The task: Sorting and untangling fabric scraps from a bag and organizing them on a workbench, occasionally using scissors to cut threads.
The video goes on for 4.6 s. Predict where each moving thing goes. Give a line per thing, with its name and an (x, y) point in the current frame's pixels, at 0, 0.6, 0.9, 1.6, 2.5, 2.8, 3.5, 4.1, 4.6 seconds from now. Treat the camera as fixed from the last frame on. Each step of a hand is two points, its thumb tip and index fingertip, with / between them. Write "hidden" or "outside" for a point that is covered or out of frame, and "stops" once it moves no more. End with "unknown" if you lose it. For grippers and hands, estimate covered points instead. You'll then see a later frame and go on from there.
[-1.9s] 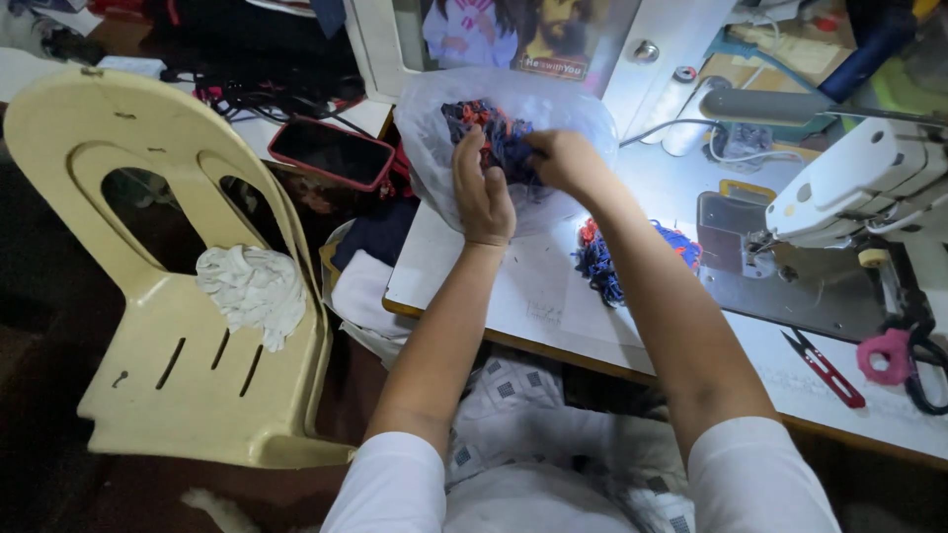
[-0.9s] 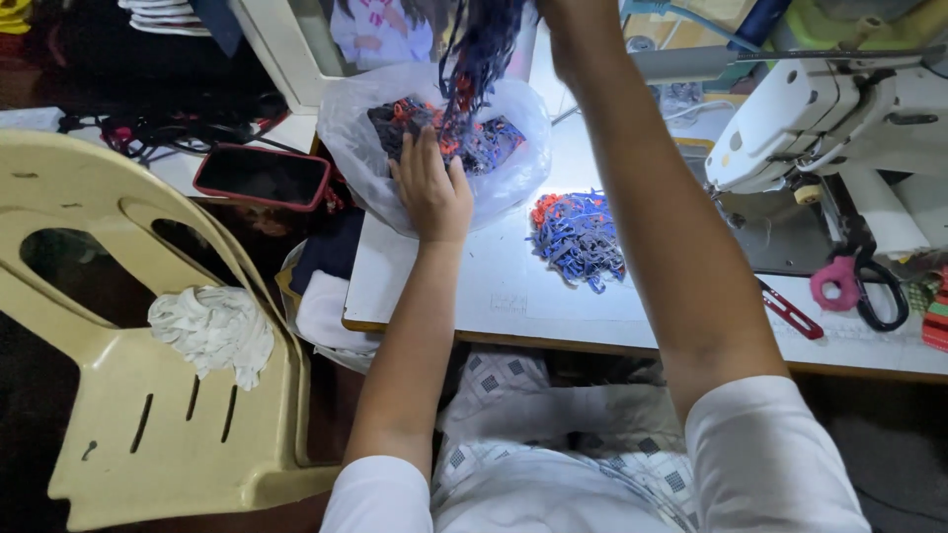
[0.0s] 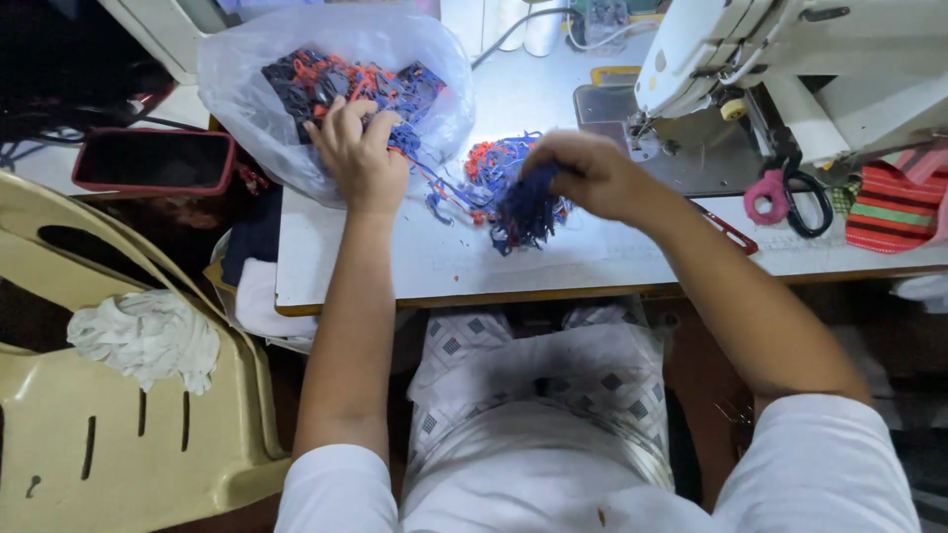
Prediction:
large scissors with pink and black handles: (781, 166) (781, 166) (782, 165) (781, 166) (508, 343) (473, 308) (469, 284) (543, 316) (556, 345)
bunch of dark blue fabric strips: (529, 207) (545, 225) (545, 225) (545, 225) hidden hidden hidden hidden hidden
left hand: (372, 157)/(396, 122) (375, 160)/(397, 130) (377, 157)/(399, 117) (407, 182)/(439, 165) (413, 169)/(406, 177) (413, 170)/(405, 182) (407, 182)/(408, 189) (337, 122)/(357, 91) (348, 169)/(360, 166)
right hand: (552, 179)/(525, 173) (632, 232)/(617, 200) (770, 200)/(785, 192) (785, 213)/(803, 211) (520, 390)/(523, 390) (476, 327)/(475, 345) (454, 304)/(476, 323) (554, 354)/(555, 372) (569, 379)/(563, 396)

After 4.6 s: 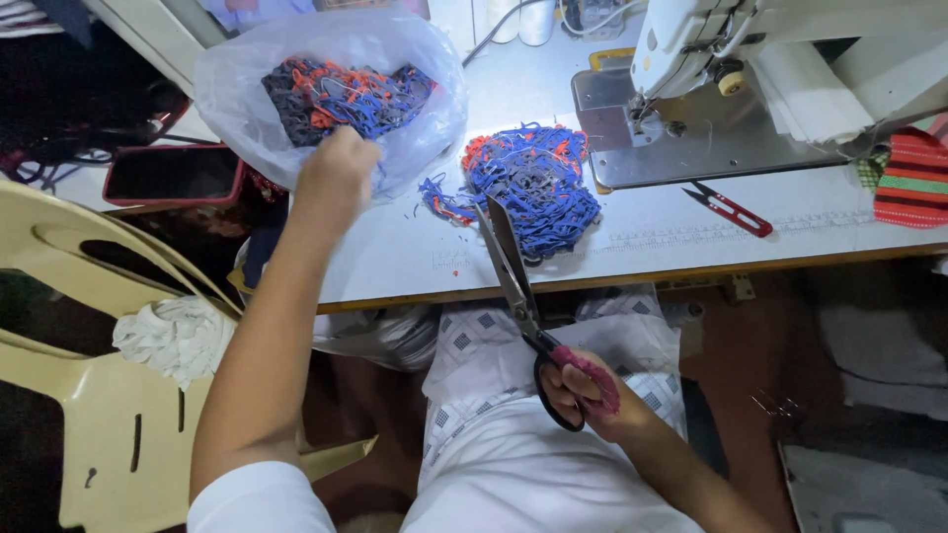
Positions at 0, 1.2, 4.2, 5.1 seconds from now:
large scissors with pink and black handles: (535, 332) (816, 158) (838, 148) (838, 148)
pile of blue, grey and orange fabric scraps: (526, 187) (530, 188) (538, 175) (549, 162)
left hand: (347, 169)/(357, 165) (468, 196)/(482, 171) (443, 395)/(429, 365) (503, 218)/(519, 205)
right hand: (563, 367)/(560, 385) (782, 204)/(828, 213) (561, 202)/(563, 208) (577, 222)/(567, 208)

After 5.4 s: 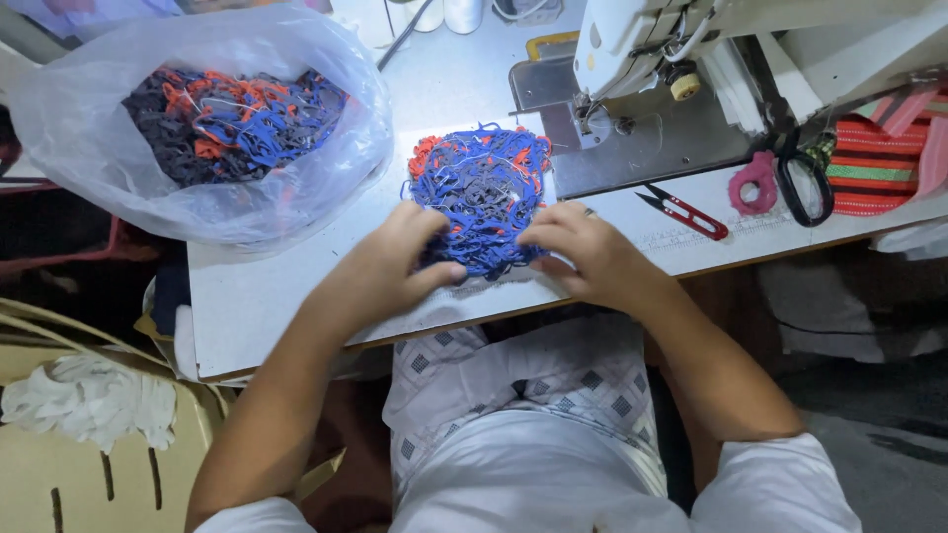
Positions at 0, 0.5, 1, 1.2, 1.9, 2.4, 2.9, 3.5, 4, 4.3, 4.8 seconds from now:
pile of blue, grey and orange fabric scraps: (480, 197) (486, 203) (477, 219) (487, 231) (473, 226) (473, 228) (476, 225) (472, 215) stops
left hand: (462, 269)/(450, 228) (469, 249)/(455, 187) (507, 292)/(474, 208) (454, 207)/(443, 167) (432, 187)/(444, 125) (447, 165)/(454, 141) (456, 180)/(465, 155) (404, 192)/(404, 175) (370, 169)/(383, 148) (397, 215)/(401, 159) (406, 214)/(403, 157)
right hand: (531, 256)/(515, 240) (560, 220)/(549, 215) (497, 277)/(497, 201) (527, 189)/(523, 154) (497, 148)/(472, 151) (512, 132)/(499, 124) (506, 138)/(494, 128) (523, 190)/(519, 182) (516, 148)/(522, 144) (447, 221)/(434, 162) (447, 228)/(435, 161)

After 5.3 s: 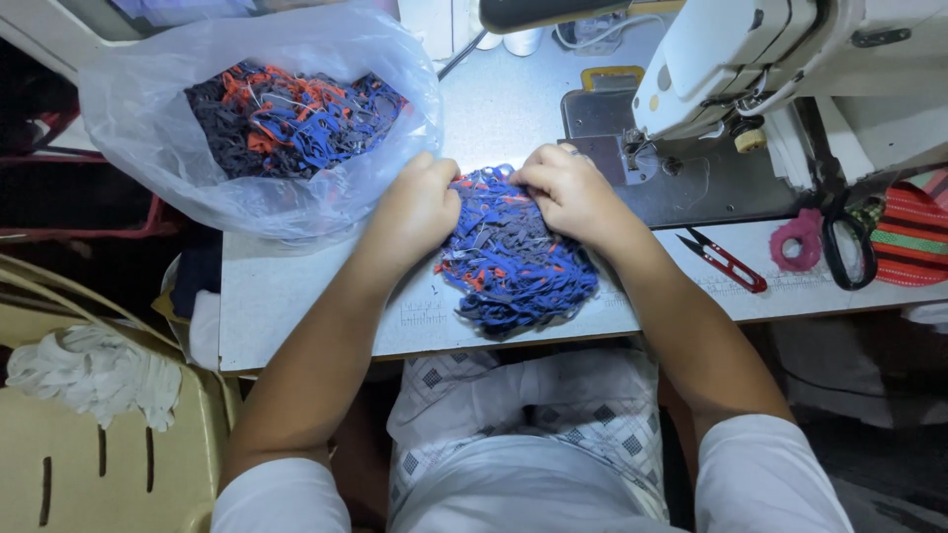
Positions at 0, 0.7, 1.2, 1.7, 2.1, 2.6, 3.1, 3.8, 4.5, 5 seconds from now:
pile of blue, grey and orange fabric scraps: (510, 249) (509, 253) (520, 255) (514, 236) (520, 236) (504, 226) (515, 218) (509, 215) (508, 230) (520, 240)
left hand: (449, 191)/(458, 179) (468, 174)/(469, 167) (514, 204)/(512, 177) (542, 232)/(549, 186) (487, 242)/(489, 202) (436, 259)/(432, 233) (450, 267)/(450, 248) (466, 270)/(473, 251) (485, 312)/(489, 298) (460, 317)/(480, 279)
right hand: (527, 186)/(513, 185) (525, 170)/(509, 152) (537, 189)/(528, 167) (567, 167)/(555, 156) (558, 228)/(558, 201) (499, 300)/(500, 263) (469, 298)/(474, 275) (505, 289)/(496, 272) (545, 295)/(539, 275) (587, 288)/(588, 256)

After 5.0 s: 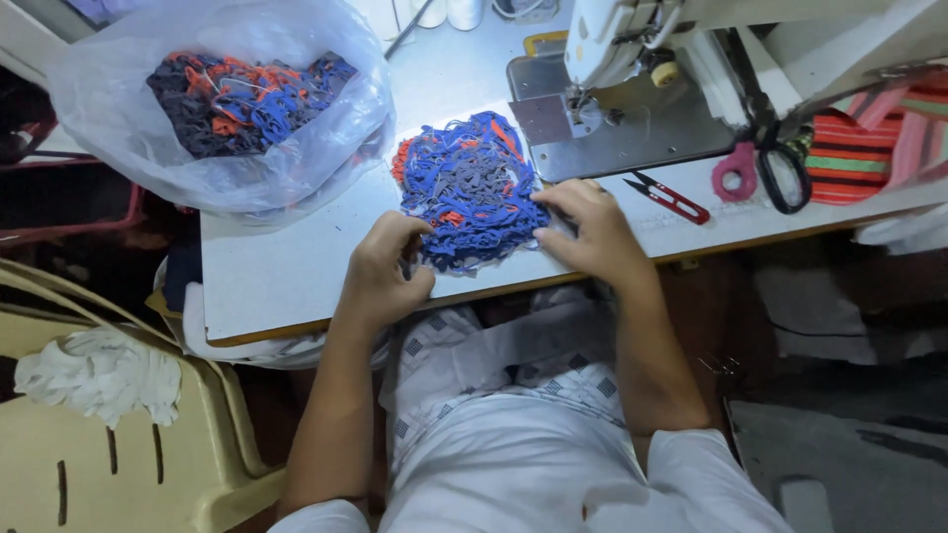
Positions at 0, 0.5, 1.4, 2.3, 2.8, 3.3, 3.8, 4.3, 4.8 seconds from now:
pile of blue, grey and orange fabric scraps: (468, 192) (469, 200) (466, 193) (558, 211) (552, 211) (529, 208) (446, 210) (430, 216) (430, 216)
left hand: (421, 270)/(433, 231) (403, 239)/(407, 217) (429, 208)/(394, 160) (513, 101)/(474, 62) (506, 117)/(460, 86) (402, 232)/(353, 192) (289, 265)/(236, 234) (58, 300)/(136, 237) (107, 312)/(186, 254)
right hand: (536, 233)/(534, 203) (549, 225)/(543, 201) (471, 252)/(464, 195) (547, 263)/(547, 221) (547, 259)/(546, 221) (524, 251)/(522, 216) (450, 246)/(443, 211) (341, 311)/(329, 253) (163, 374)/(174, 290)

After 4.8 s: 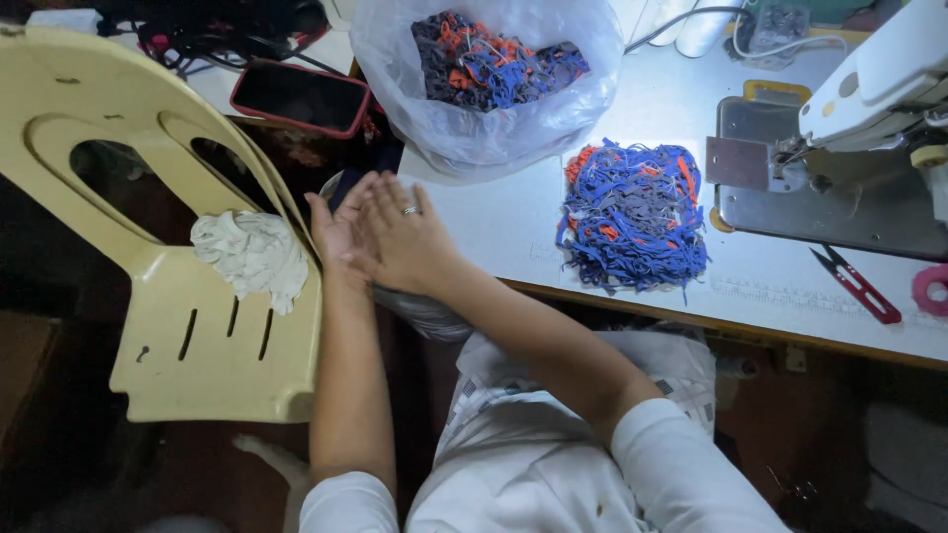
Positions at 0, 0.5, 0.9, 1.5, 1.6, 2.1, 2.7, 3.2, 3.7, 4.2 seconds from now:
pile of blue, grey and orange fabric scraps: (633, 216) (633, 216) (633, 216) (633, 216) (633, 216) (640, 202) (652, 191) (639, 201) (629, 208) (649, 196)
left hand: (306, 197)/(375, 172) (340, 52)/(399, 23) (468, 7)/outside (485, 83)/(491, 83) (494, 81)/(505, 67) (591, 174)/(600, 142) (596, 132)/(617, 121) (602, 165)/(599, 161) (602, 130)/(611, 128) (613, 168)/(621, 143)
right hand: (341, 260)/(366, 197) (369, 148)/(369, 81) (561, 45)/(550, 29) (656, 122)/(647, 111) (666, 144)/(655, 127) (662, 167)/(657, 154) (707, 164)/(699, 147) (697, 155)/(687, 140) (686, 176)/(691, 171) (672, 179)/(672, 156)

